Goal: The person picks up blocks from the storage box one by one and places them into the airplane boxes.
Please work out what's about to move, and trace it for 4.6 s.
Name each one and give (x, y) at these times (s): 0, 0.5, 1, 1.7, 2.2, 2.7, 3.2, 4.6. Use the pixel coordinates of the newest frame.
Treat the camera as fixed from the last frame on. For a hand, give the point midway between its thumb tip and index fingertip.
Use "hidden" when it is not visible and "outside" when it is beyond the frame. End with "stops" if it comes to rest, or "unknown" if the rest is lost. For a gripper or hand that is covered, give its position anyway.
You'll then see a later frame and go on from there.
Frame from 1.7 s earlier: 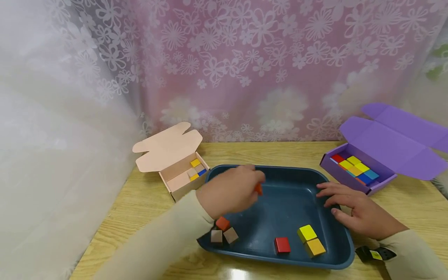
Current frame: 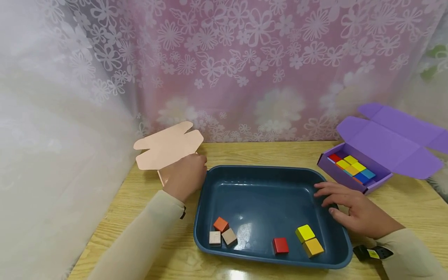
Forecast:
red wooden block: (281, 246) (281, 246) (284, 250) (232, 190) (182, 177) (184, 181) hidden (186, 182)
left hand: (210, 169) (276, 215) (287, 251) (237, 194) (189, 176) (191, 177) (204, 172) (312, 235)

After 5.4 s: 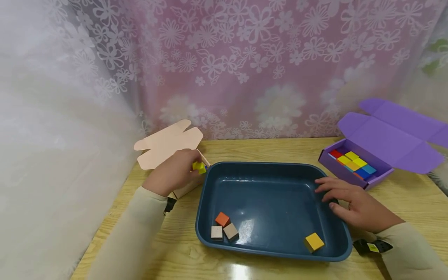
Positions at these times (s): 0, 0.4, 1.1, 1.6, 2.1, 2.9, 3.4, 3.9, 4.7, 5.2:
bright yellow block: (199, 167) (183, 169) (187, 172) stops
golden yellow block: (314, 242) (314, 242) (314, 242) (314, 242) (314, 242) (314, 238) (233, 166) (185, 162) (185, 168) (182, 168)
left hand: (206, 168) (190, 171) (194, 173) (245, 179) (321, 231) (322, 235) (240, 169) (190, 165) (188, 172) (222, 170)

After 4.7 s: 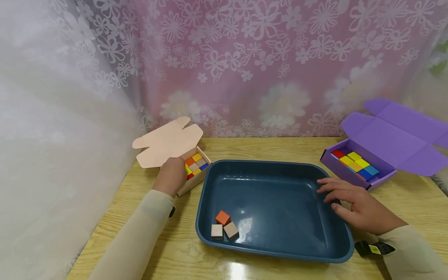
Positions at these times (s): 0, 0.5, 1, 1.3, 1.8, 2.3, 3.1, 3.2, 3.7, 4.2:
tan wooden block: (231, 229) (231, 229) hidden hidden hidden hidden hidden hidden (182, 177) hidden
left hand: (189, 170) (224, 169) (252, 228) (246, 228) (242, 222) (247, 214) (189, 176) stops

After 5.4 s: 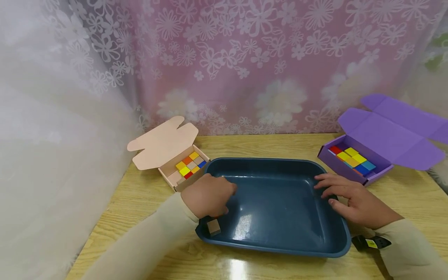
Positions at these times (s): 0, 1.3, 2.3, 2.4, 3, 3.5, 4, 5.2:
left hand: (235, 205) (189, 168) (186, 176) (186, 175) (223, 189) (240, 223) (237, 223) (179, 167)

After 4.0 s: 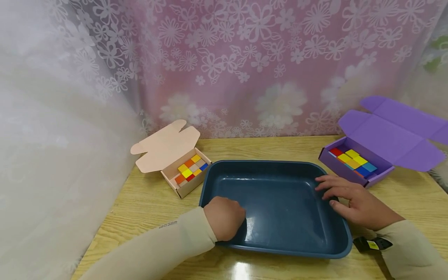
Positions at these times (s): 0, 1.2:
left hand: (238, 224) (181, 169)

